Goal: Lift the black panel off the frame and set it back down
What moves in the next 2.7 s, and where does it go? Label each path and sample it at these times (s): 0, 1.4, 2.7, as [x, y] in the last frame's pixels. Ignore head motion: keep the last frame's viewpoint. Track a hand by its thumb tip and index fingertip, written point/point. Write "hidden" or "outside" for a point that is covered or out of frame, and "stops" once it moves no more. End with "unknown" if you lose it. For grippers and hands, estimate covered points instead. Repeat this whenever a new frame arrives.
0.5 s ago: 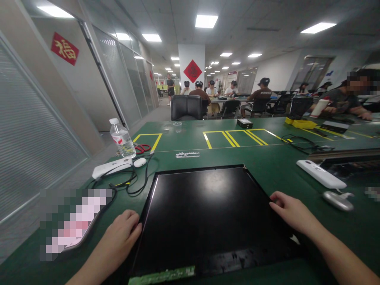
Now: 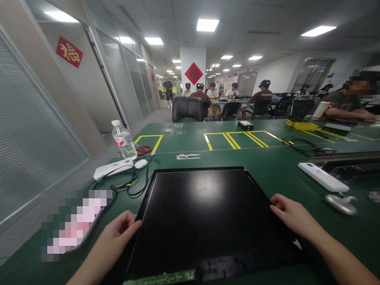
left hand: [144, 218]/[129, 231] [148, 221]/[146, 209] [139, 227]/[143, 204]
right hand: [271, 206]/[272, 207] [271, 206]/[272, 207] [269, 200]/[267, 196]

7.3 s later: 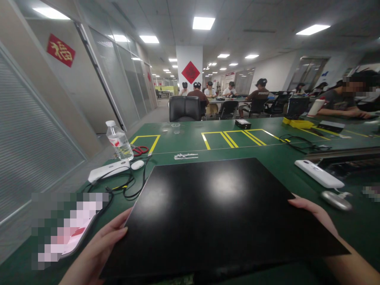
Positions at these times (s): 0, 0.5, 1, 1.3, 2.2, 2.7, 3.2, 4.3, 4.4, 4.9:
black panel: [217, 211] [192, 211] [188, 210] [188, 210] [195, 214] [199, 214] [200, 215] [203, 216] stops
right hand: [285, 198]/[272, 189] [268, 203]/[256, 197] [271, 196]/[268, 189] [269, 196]/[267, 191] [270, 195]/[270, 196] [269, 195]/[271, 198] [269, 195]/[271, 199] [269, 197]/[273, 205] [267, 198]/[273, 206] [264, 201]/[266, 207]

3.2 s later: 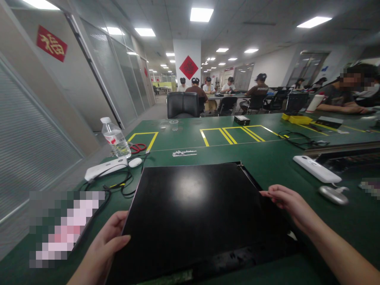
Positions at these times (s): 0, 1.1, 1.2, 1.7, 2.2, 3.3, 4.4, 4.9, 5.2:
black panel: [197, 212] [200, 213] [201, 213] [201, 212] [202, 212] [201, 211] [204, 210] stops
left hand: [136, 233]/[133, 216] [141, 228]/[141, 211] [142, 228]/[142, 210] [144, 227]/[143, 210] [144, 228]/[144, 212] [137, 222]/[140, 205] [139, 225]/[143, 213] [139, 228]/[145, 214] [138, 237]/[143, 215]
right hand: [267, 191]/[270, 195] [267, 193]/[271, 201] [265, 194]/[271, 202] [263, 197]/[265, 203] [261, 200]/[263, 205] [263, 196]/[266, 203] [261, 195]/[268, 204] stops

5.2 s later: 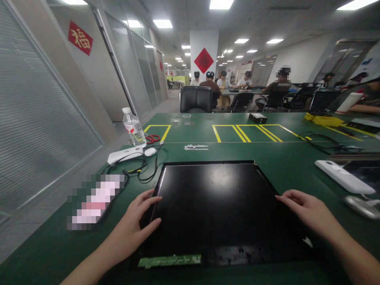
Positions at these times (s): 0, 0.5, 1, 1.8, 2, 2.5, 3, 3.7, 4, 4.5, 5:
left hand: [156, 216]/[161, 199] [148, 248]/[168, 236] [146, 247]/[168, 239] [147, 246]/[169, 242] [151, 245]/[169, 237] [153, 211]/[149, 211] [150, 210]/[149, 215] [149, 211]/[149, 215] [150, 211]/[150, 215] [151, 210]/[148, 217] [150, 201]/[137, 213]
right hand: [277, 196]/[283, 206] [277, 196]/[283, 206] [276, 196]/[283, 205] [276, 196]/[283, 206] [276, 196]/[283, 205] [277, 196]/[283, 205] [276, 197]/[282, 205] [278, 196]/[280, 202] [277, 196]/[280, 203] [284, 195]/[284, 196] [281, 201]/[277, 195]

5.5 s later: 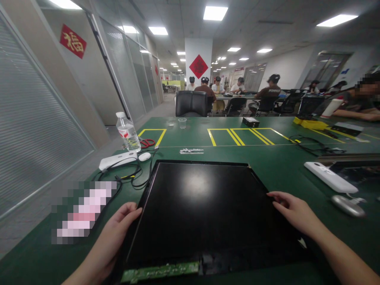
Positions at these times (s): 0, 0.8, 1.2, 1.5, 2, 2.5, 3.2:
left hand: [145, 206]/[133, 215] [150, 208]/[149, 200] [147, 210]/[150, 202] [148, 209]/[153, 201] [150, 211]/[155, 201] [143, 210]/[150, 199] [149, 223]/[150, 200]
right hand: [273, 201]/[267, 197] [273, 202]/[266, 197] [274, 201]/[266, 197] [274, 202]/[267, 198] [274, 202]/[268, 199] [274, 202]/[267, 199] [273, 195]/[269, 188]

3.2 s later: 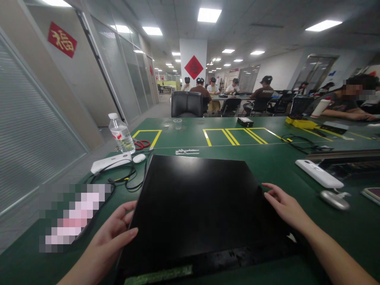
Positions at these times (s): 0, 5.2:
left hand: [141, 225]/[143, 202] [118, 210]/[132, 195]
right hand: [265, 193]/[261, 186] [283, 192]/[277, 190]

